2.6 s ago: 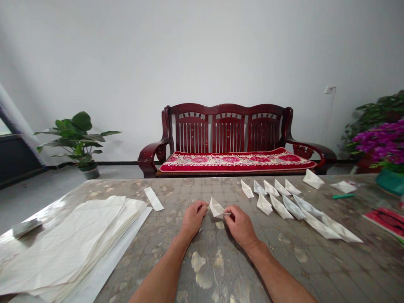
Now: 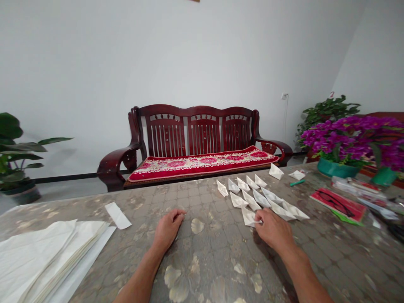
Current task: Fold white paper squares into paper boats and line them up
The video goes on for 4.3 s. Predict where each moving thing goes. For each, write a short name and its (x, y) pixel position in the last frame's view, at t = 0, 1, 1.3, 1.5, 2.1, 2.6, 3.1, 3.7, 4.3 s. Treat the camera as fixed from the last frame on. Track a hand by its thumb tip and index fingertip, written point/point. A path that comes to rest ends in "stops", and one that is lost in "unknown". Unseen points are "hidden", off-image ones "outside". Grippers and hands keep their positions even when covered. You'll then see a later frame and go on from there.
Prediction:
creased white paper sheet: (28, 257) (28, 257) (28, 257) (28, 257) (28, 257) (28, 257) (28, 257) (28, 257) outside
left hand: (182, 215)/(185, 214) (178, 214)/(183, 211) (155, 212)/(153, 201) (145, 216)/(138, 207) (155, 216)/(156, 209) (155, 216)/(157, 209) (155, 216)/(157, 209) (153, 218)/(157, 211) (92, 232)/(91, 219)
right hand: (262, 222)/(258, 223) (225, 231)/(220, 233) (219, 235)/(215, 237) (219, 235)/(215, 238) (246, 207)/(240, 207) (254, 202)/(249, 201) (247, 200)/(244, 202) (213, 227)/(207, 227) (212, 228)/(208, 227)

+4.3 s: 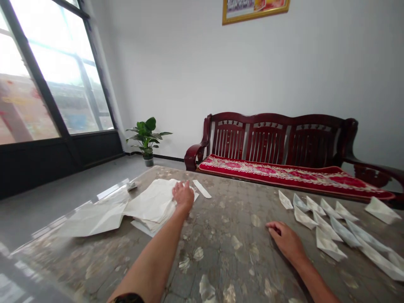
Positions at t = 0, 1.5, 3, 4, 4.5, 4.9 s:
creased white paper sheet: (158, 198) (240, 222) (248, 219) (240, 219) (244, 217) (245, 222)
creased white paper sheet: hidden hidden (239, 234) (177, 188) stops
left hand: (190, 190)/(189, 183) (247, 245)/(254, 237) (209, 205)/(216, 203) (187, 200)/(183, 190) (205, 220)/(218, 211) (213, 221)/(221, 216)
right hand: (271, 229)/(266, 228) (272, 236)/(261, 225) (273, 231)/(272, 217) (272, 234)/(263, 232) (277, 228)/(271, 225) (275, 231)/(272, 227)

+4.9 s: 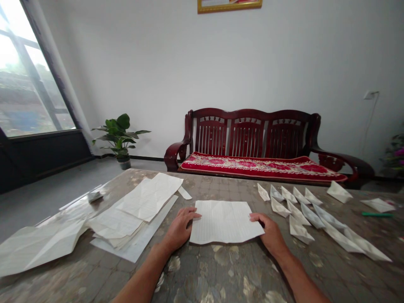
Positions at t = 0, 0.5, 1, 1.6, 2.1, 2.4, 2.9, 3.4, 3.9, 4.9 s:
right hand: (254, 225)/(251, 222) (253, 225)/(251, 224) (253, 224)/(250, 224) (252, 225)/(250, 224) (251, 225)/(249, 224) (252, 226)/(249, 225) (252, 229)/(248, 228) (253, 229)/(246, 228) stops

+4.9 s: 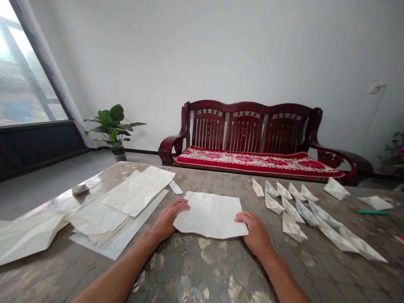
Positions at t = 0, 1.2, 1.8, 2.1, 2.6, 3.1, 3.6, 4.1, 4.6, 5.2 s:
creased white paper sheet: (211, 215) (213, 210) (218, 223) (218, 218) (214, 214) (214, 211) (212, 208) stops
left hand: (181, 217)/(189, 210) (200, 234)/(202, 213) (194, 228)/(203, 226) (194, 227)/(202, 225) (195, 221)/(200, 224) (195, 217)/(191, 225) (193, 215)/(187, 224) (193, 218)/(187, 224) (187, 217)/(194, 205) (204, 225)/(207, 211)
right hand: (242, 226)/(235, 223) (236, 232)/(227, 231) (255, 223)/(246, 213) (247, 233)/(234, 225) (236, 231)/(228, 226) (236, 222)/(239, 231) (235, 219)/(239, 227) (226, 230)/(219, 219) (221, 237)/(220, 217) (219, 235)/(221, 215)

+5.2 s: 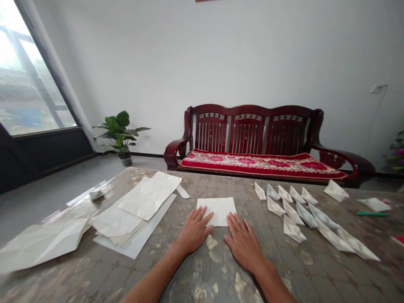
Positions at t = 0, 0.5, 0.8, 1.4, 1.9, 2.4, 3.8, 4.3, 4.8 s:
left hand: (210, 228)/(213, 214) (210, 225)/(212, 216) (210, 224)/(212, 216) (208, 225)/(212, 215) (207, 226)/(212, 216) (210, 231)/(215, 220) (207, 226)/(211, 216) (204, 226)/(212, 218) (202, 223)/(215, 220)
right hand: (225, 237)/(226, 218) (225, 235)/(226, 217) (225, 235)/(226, 217) (226, 234)/(226, 216) (225, 234)/(226, 216) (225, 232)/(227, 215) (226, 233)/(226, 216) (226, 232)/(227, 216) (230, 227)/(229, 229)

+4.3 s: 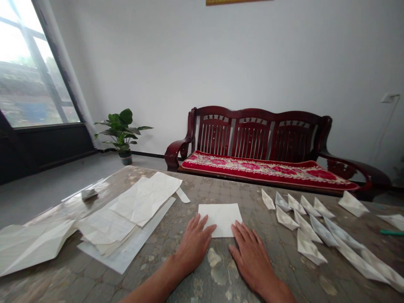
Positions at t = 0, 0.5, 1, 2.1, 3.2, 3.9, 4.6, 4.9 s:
creased white paper sheet: (220, 219) (225, 221) (226, 222) (227, 223) (229, 227) (231, 227) (237, 230) (238, 233)
left hand: (205, 237)/(215, 227) (204, 232)/(219, 230) (210, 236)/(219, 232) (214, 238)/(219, 227) (212, 239)/(226, 235) (211, 238)/(219, 230) (225, 242)/(226, 231) (231, 248)/(232, 238)
right hand: (231, 245)/(231, 226) (236, 240)/(234, 242) (236, 240)/(235, 243) (240, 239)/(237, 242) (255, 227)/(252, 219) unknown

